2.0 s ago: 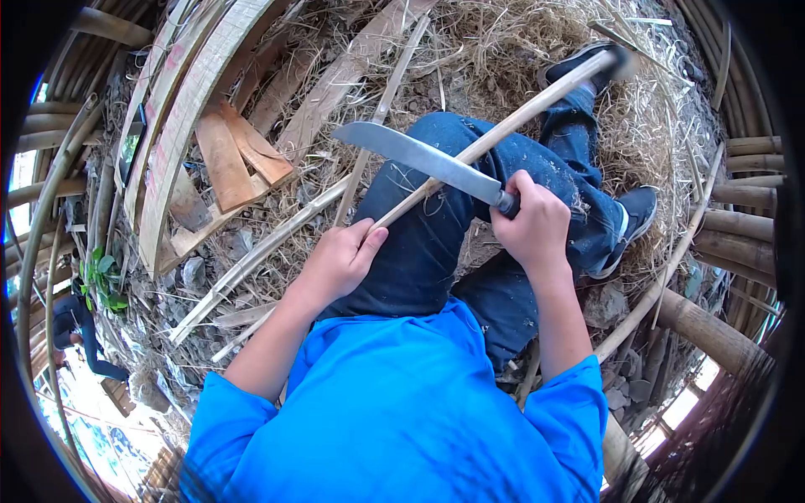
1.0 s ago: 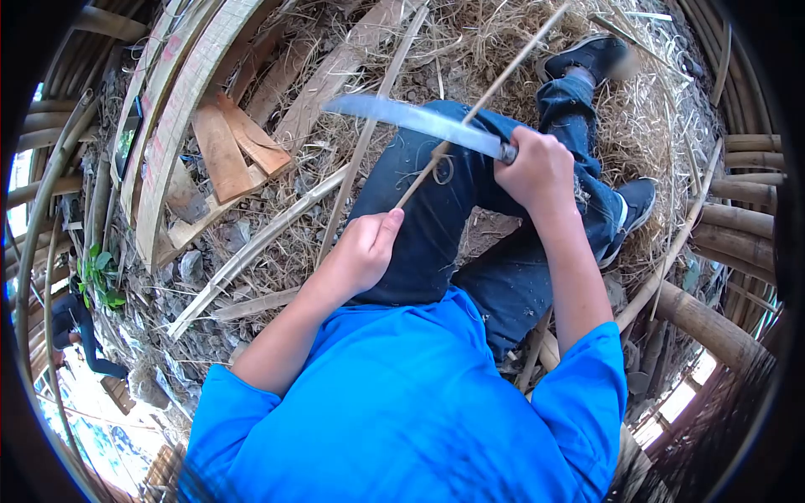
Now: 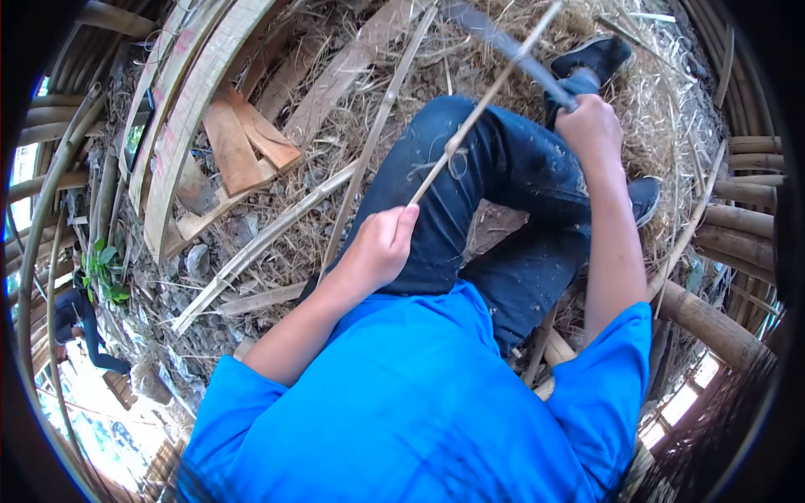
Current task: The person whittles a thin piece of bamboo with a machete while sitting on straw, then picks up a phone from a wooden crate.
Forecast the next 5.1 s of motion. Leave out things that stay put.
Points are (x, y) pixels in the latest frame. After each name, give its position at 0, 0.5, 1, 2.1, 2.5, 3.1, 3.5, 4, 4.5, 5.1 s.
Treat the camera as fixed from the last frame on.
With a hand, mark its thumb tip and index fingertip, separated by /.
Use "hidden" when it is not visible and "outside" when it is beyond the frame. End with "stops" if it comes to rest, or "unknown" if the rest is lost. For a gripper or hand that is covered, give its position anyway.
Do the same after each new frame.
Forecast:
machete with dark handle: (516, 53) (571, 32) (630, 125) (534, 62) (544, 63) (571, 108) (553, 118) (560, 131) (565, 130) (539, 126)
long thin bamboo strip: (453, 146) (450, 160) (442, 169) (453, 165) (452, 165) (454, 166) (450, 167) (450, 168) (454, 166) (457, 166)
left hand: (414, 202)/(405, 228) (405, 214)/(396, 237) (399, 222)/(394, 245) (414, 209)/(402, 223) (415, 208)/(403, 222) (419, 209)/(404, 226) stops
right hand: (570, 108)/(579, 107) (623, 84)/(633, 87) (618, 136)/(616, 143) (557, 115)/(557, 123) (569, 110)/(567, 123) (583, 137)/(583, 149) (565, 152)/(564, 159) (570, 147)/(571, 148) (579, 154)/(580, 160) (555, 156)/(557, 157)

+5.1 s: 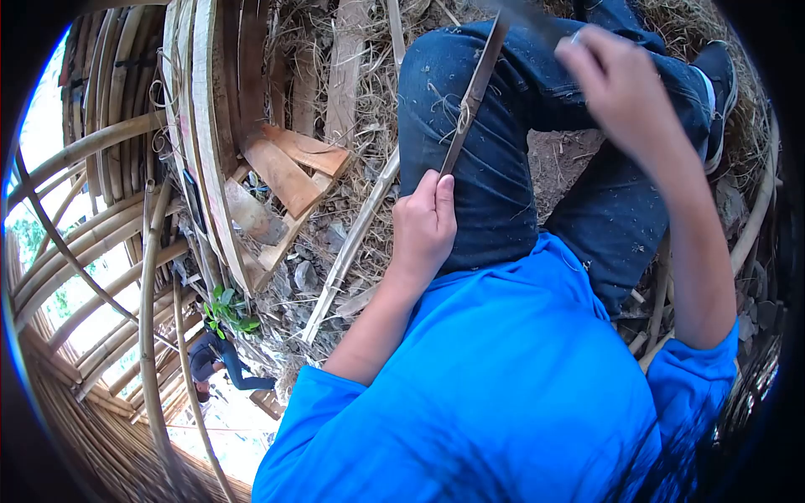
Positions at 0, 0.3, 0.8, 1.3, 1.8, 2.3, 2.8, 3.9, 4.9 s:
machete with dark handle: (528, 15) (554, 13) (577, 18) (592, 13) (545, 38) (504, 79) (547, 70) (523, 27) outside
long thin bamboo strip: (469, 108) (469, 106) (472, 111) (473, 106) (474, 105) (476, 103) (476, 104) (473, 104) (502, 109)
left hand: (447, 171)/(441, 195) (448, 171)/(441, 193) (444, 171)/(436, 195) (444, 174)/(436, 195) (448, 174)/(440, 191) (451, 176)/(441, 191) (449, 179)/(441, 195) (439, 178)/(432, 190) (444, 189)/(435, 188)
right hand: (569, 43)/(578, 45) (582, 40)/(599, 48) (598, 43)/(611, 56) (611, 35)/(618, 47) (586, 75)/(603, 81) (573, 107)/(588, 114) (567, 132)/(575, 129) (575, 61)/(591, 61) (652, 35)/(666, 46)

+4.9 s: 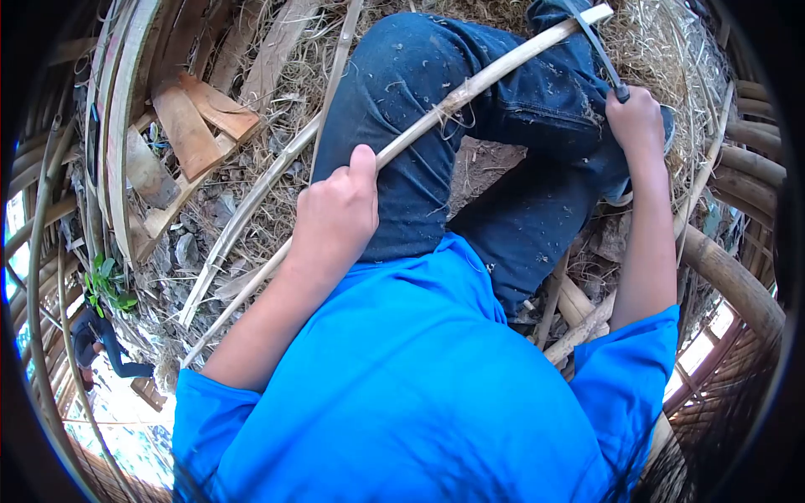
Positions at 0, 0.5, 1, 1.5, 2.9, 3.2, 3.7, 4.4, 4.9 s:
machete with dark handle: (594, 40) (464, 50) (576, 33) (692, 82) (435, 18) (430, 13) outside (705, 53) (409, 4)
long thin bamboo strip: (450, 104) (454, 93) (455, 95) (432, 101) (442, 57) (439, 54) (440, 55) (425, 59) (431, 55)
left hand: (367, 170)/(358, 167) (377, 161)/(368, 161) (383, 158)/(370, 162) (367, 158)/(357, 151) (395, 130)/(386, 157) (395, 126)/(387, 155) (395, 129)/(388, 157) (373, 137)/(364, 161) (376, 125)/(371, 165)
right hand: (611, 85)/(619, 97) (526, 106)/(538, 108) (584, 62)/(593, 72) (692, 117)/(697, 130) (525, 57)/(536, 59) (518, 49)/(530, 50) (558, 4)/(568, 4) (706, 76)/(706, 91) (499, 40)/(510, 40)

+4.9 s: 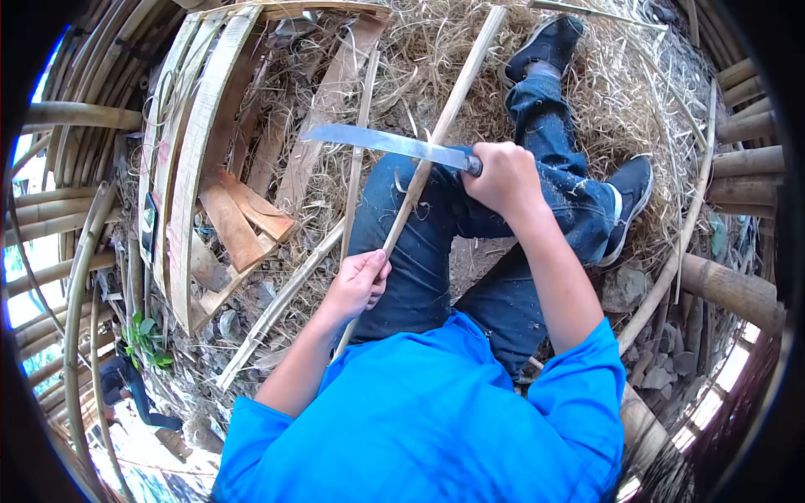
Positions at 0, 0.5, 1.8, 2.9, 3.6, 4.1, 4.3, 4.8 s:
machete with dark handle: (396, 143) (386, 155) (442, 129) (670, 89) (400, 145) (406, 132) (454, 72) (607, 131)
long thin bamboo strip: (416, 186) (414, 192) (424, 200) (409, 209) (409, 196) (413, 183) (415, 181) (415, 192)
left hand: (381, 246)/(380, 275) (378, 245)/(373, 273) (390, 259)/(390, 278) (373, 270)/(375, 286) (381, 262)/(372, 257) stops
right hand: (466, 163)/(476, 159) (467, 168)/(477, 161) (496, 176)/(508, 183) (683, 114)/(692, 121) (467, 176)/(481, 174) (477, 149)/(490, 146) (521, 114)/(535, 115) (594, 141)/(600, 154)

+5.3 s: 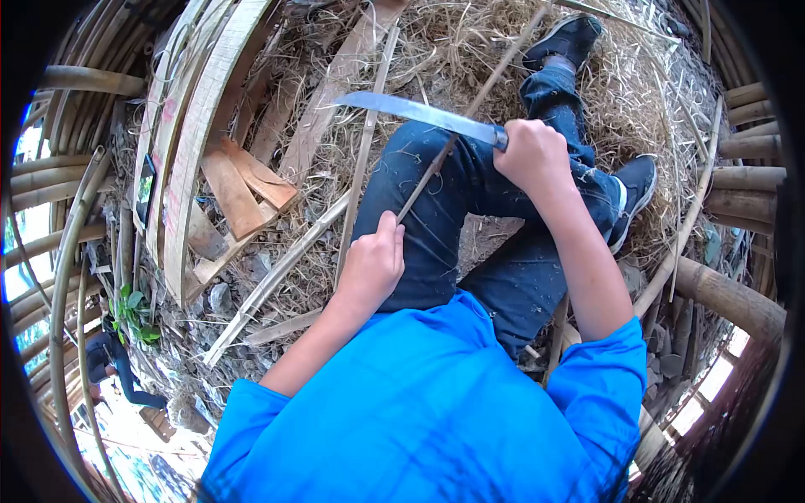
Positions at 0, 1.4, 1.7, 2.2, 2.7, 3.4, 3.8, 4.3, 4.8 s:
machete with dark handle: (428, 114) (434, 110) (449, 95) (601, 153) (478, 102) (667, 204) (617, 191) (603, 199) (651, 216)
long thin bamboo strip: (439, 160) (440, 162) (443, 156) (446, 168) (450, 167) (445, 164) (477, 165) (575, 139) (618, 218)
left hand: (402, 225)/(392, 225) (408, 226)/(396, 227) (405, 227)/(393, 230) (411, 231)/(396, 228) (413, 228)/(399, 230) (397, 221)/(384, 231) (423, 220)/(415, 254) (516, 185)/(510, 224) (557, 260)/(561, 252)
right hand: (499, 142)/(512, 139) (502, 136)/(513, 134) (517, 122)/(527, 119) (590, 163)/(593, 166) (539, 137)/(550, 136) (620, 224)/(613, 239) (567, 235)/(563, 255) (550, 254)/(548, 271) (565, 249)/(570, 271)

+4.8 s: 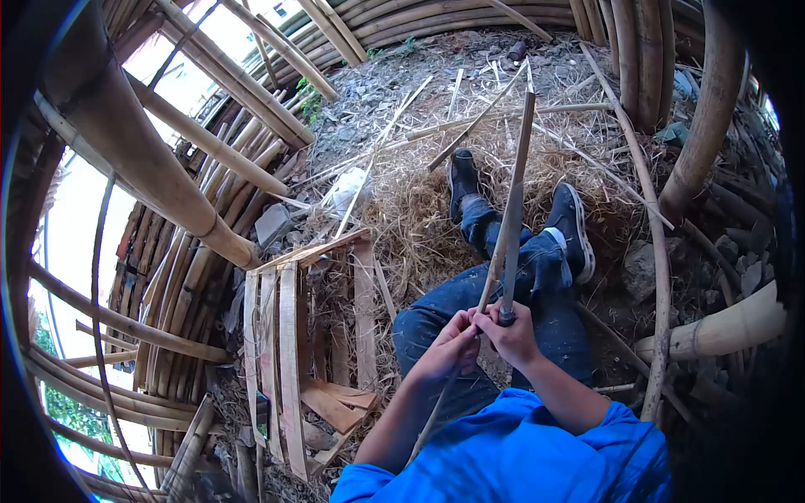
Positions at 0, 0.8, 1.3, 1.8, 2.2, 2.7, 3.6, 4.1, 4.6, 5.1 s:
machete with dark handle: (512, 245) (606, 166) (529, 217) (519, 232) (518, 244) (511, 241) (519, 246) (521, 251) (474, 283) (493, 297)
long thin bamboo strip: (493, 270) (522, 259) (460, 301) (447, 298) (452, 273) (417, 266) (426, 251) (333, 217) (390, 232) (439, 237)
short flat bamboo strip: (481, 117) (481, 117) (481, 117) (481, 117) (481, 117) (481, 117) (447, 69) (446, 88) stops
left hand: (474, 321)/(482, 316) (430, 423)/(436, 429) (410, 411)/(421, 411) (403, 393)/(415, 394) (413, 376)/(425, 372) (393, 367)/(402, 366) (435, 284)/(436, 280) (378, 258)/(388, 260) (418, 300)/(421, 304) (423, 329)/(431, 338)
right hand: (478, 312)/(493, 319) (548, 201)/(562, 209) (510, 265)/(516, 271) (507, 290)/(513, 295) (511, 305)/(517, 312) (505, 302)/(511, 308) (512, 305)/(516, 312) (514, 310)/(517, 316) (481, 343)/(482, 350) (478, 314)/(494, 322)

